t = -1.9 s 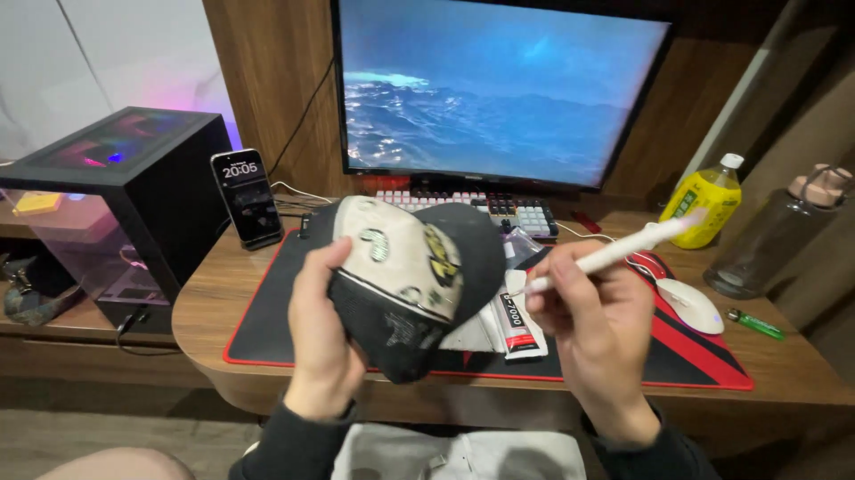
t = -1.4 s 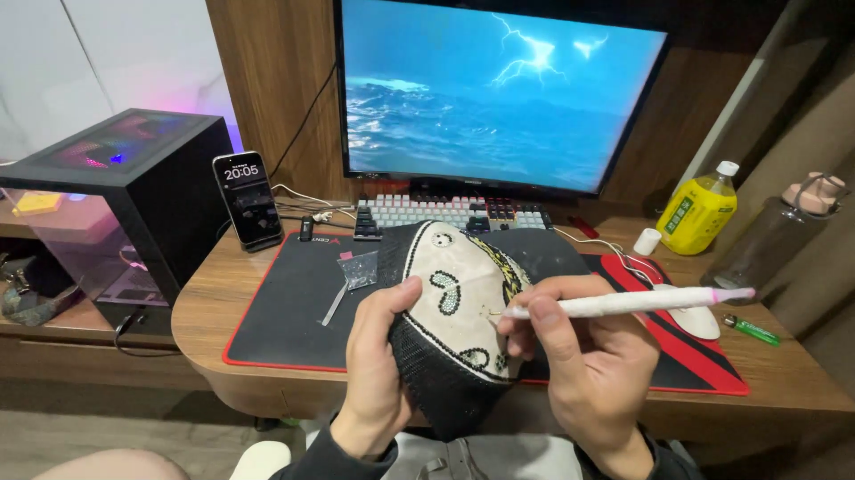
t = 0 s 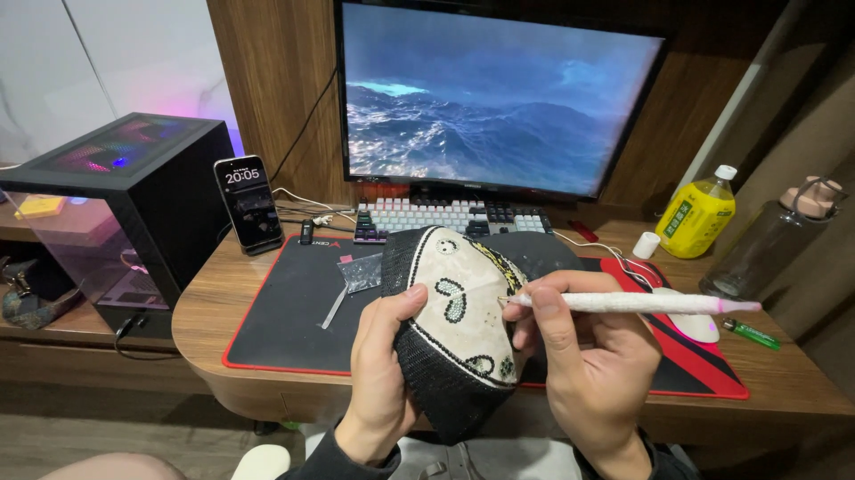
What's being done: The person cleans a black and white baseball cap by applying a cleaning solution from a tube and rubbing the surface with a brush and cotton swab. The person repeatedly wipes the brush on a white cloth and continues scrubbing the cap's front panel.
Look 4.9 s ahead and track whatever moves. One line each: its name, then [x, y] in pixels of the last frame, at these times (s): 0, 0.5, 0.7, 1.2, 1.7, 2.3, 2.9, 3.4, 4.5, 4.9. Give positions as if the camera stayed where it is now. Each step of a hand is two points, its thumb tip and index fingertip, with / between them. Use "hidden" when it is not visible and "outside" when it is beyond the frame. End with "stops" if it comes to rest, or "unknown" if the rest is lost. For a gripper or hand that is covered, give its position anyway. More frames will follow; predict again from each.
black and white baseball cap: [460, 324] [460, 323] [460, 324] [378, 267] [293, 239] [309, 244] [316, 248] [333, 254] [452, 316] [452, 317]
white pen-shaped tool with pink end: [631, 303] [630, 305] [633, 306] [633, 266] [465, 279] [464, 284] [465, 284] [486, 279] [595, 286] [595, 288]
left hand: [419, 289]/[453, 298] [419, 293]/[440, 312] [415, 293]/[423, 310] [298, 237]/[331, 217] [214, 208]/[229, 196] [230, 208]/[246, 194] [238, 210]/[257, 198] [259, 216]/[281, 199] [419, 288]/[446, 284] [420, 287]/[448, 288]
right hand: [544, 290]/[534, 295] [541, 290]/[530, 297] [547, 290]/[534, 297] [582, 248]/[567, 257] [438, 291]/[442, 296] [441, 300]/[446, 309] [441, 301]/[446, 312] [458, 285]/[460, 296] [519, 279]/[516, 288] [517, 280]/[515, 290]

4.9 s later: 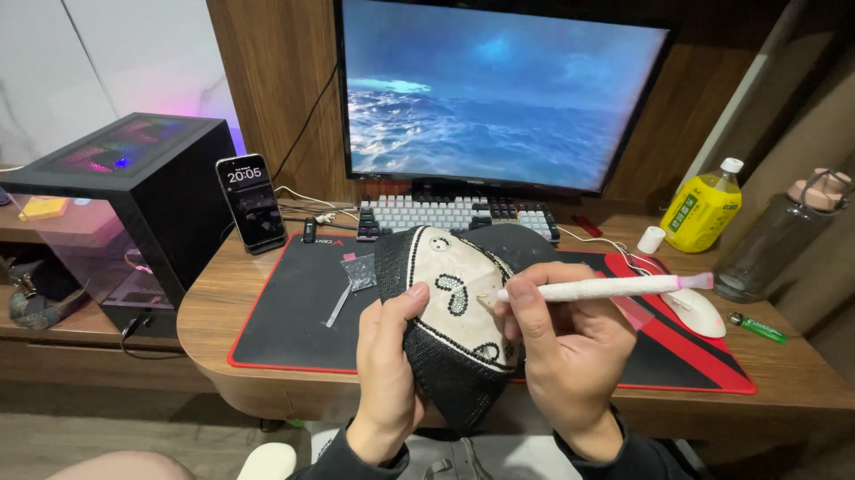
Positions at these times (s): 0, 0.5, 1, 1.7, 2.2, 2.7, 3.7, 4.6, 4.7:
black and white baseball cap: [454, 317] [454, 318] [455, 318] [439, 299] [309, 248] [297, 247] [328, 256] [451, 319] [450, 320]
white pen-shaped tool with pink end: [598, 288] [598, 289] [601, 292] [616, 239] [522, 264] [463, 275] [483, 271] [592, 304] [588, 304]
left hand: [421, 288]/[449, 289] [421, 288]/[450, 289] [421, 288]/[449, 293] [379, 253]/[405, 254] [234, 212]/[247, 207] [206, 233]/[234, 199] [259, 217]/[275, 201] [420, 284]/[445, 291] [421, 285]/[446, 291]
right hand: [520, 280]/[517, 291] [517, 283]/[514, 291] [519, 283]/[519, 293] [595, 219]/[573, 235] [488, 262]/[487, 274] [438, 286]/[438, 294] [457, 277]/[455, 284] [513, 302]/[508, 313] [510, 302]/[506, 313]

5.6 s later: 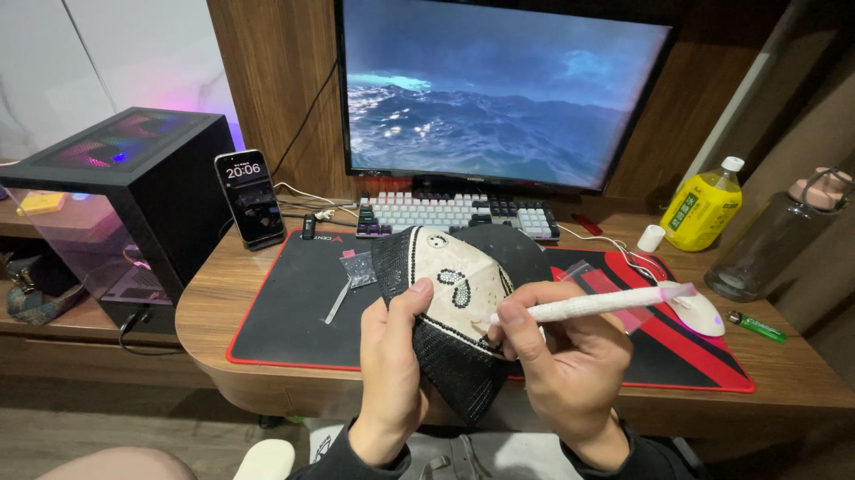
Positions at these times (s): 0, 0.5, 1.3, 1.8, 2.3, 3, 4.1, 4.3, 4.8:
black and white baseball cap: [452, 315] [452, 316] [452, 315] [452, 315] [452, 315] [452, 316] [377, 319] [322, 281] [287, 260]
white pen-shaped tool with pink end: [588, 305] [585, 303] [587, 300] [586, 300] [591, 302] [589, 308] [575, 252] [514, 268] [467, 276]
left hand: [422, 282]/[445, 297] [423, 283]/[442, 297] [422, 281]/[441, 296] [421, 281]/[444, 293] [421, 282]/[440, 293] [420, 280]/[439, 293] [332, 250]/[357, 250] [257, 226]/[280, 220] [209, 223]/[226, 213]
right hand: [509, 301]/[504, 314] [506, 300]/[503, 310] [510, 298]/[508, 311] [507, 301]/[505, 310] [514, 298]/[510, 311] [511, 302]/[508, 313] [552, 238]/[545, 251] [478, 274]/[479, 278] [443, 289]/[448, 294]

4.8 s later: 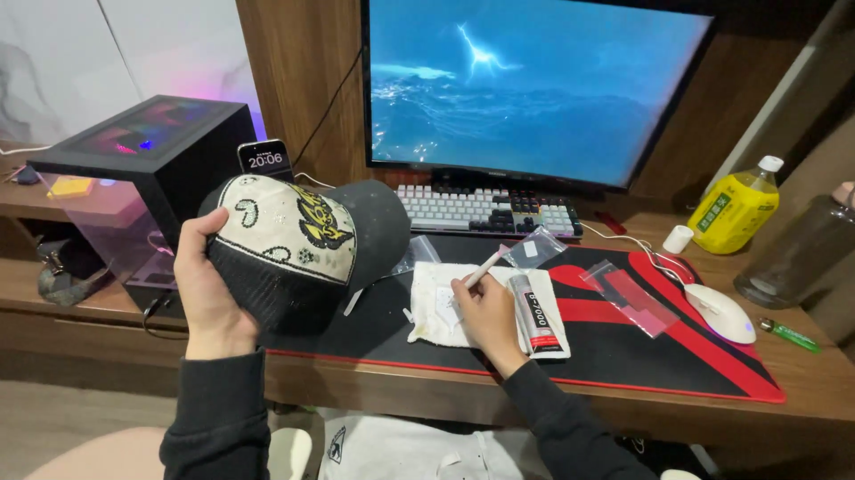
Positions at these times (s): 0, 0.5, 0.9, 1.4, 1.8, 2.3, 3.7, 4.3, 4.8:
black and white baseball cap: [302, 249] [302, 251] [304, 252] [303, 251] [304, 253] [308, 254] [310, 255] [326, 263] [450, 302]
white pen-shaped tool with pink end: [481, 271] [487, 269] [494, 268] [472, 302] [468, 296] [470, 287] [476, 273] [503, 266] [633, 261]
left hand: [226, 210]/[243, 200] [229, 208]/[249, 200] [229, 208]/[249, 200] [231, 208]/[250, 202] [231, 208]/[251, 201] [236, 209]/[256, 204] [235, 214]/[256, 205] [262, 213]/[280, 208] [397, 254]/[415, 257]
right hand: [456, 283]/[461, 288] [461, 277]/[467, 282] [470, 278]/[475, 285] [451, 349]/[461, 293] [447, 341]/[455, 285] [449, 328]/[460, 275] [455, 281]/[457, 292] [479, 266]/[476, 276] [587, 252]/[557, 268]

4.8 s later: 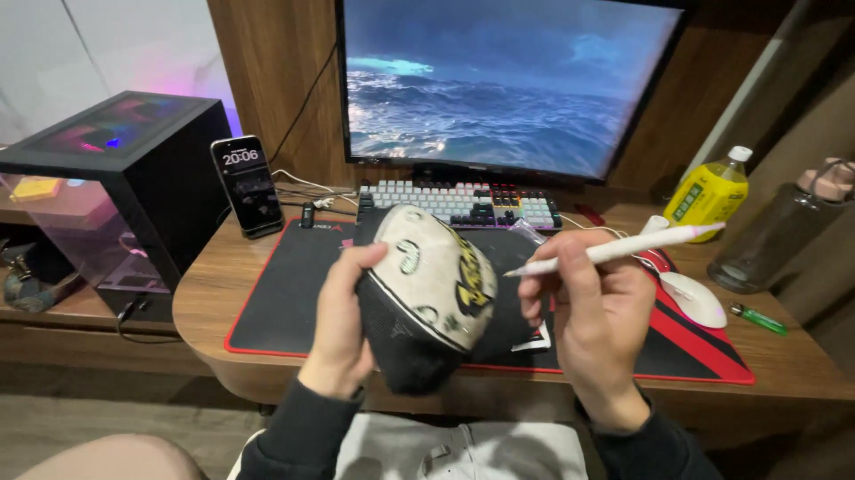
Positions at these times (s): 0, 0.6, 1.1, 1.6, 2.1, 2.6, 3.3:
black and white baseball cap: [436, 296] [468, 325] [463, 324] [460, 322] [446, 301] [378, 282] [295, 260]
white pen-shaped tool with pink end: [615, 249] [624, 305] [616, 308] [610, 309] [639, 257] [590, 245] [472, 261]
left hand: [381, 248]/[400, 252] [412, 267]/[469, 269] [411, 266]/[459, 264] [408, 266]/[455, 263] [386, 258]/[414, 257] [319, 233]/[344, 232] [215, 212]/[244, 200]
right hand: [570, 242]/[541, 259] [536, 298]/[525, 311] [525, 297]/[518, 312] [520, 299]/[513, 314] [579, 250]/[556, 266] [564, 227]/[544, 238] [447, 278]/[448, 277]

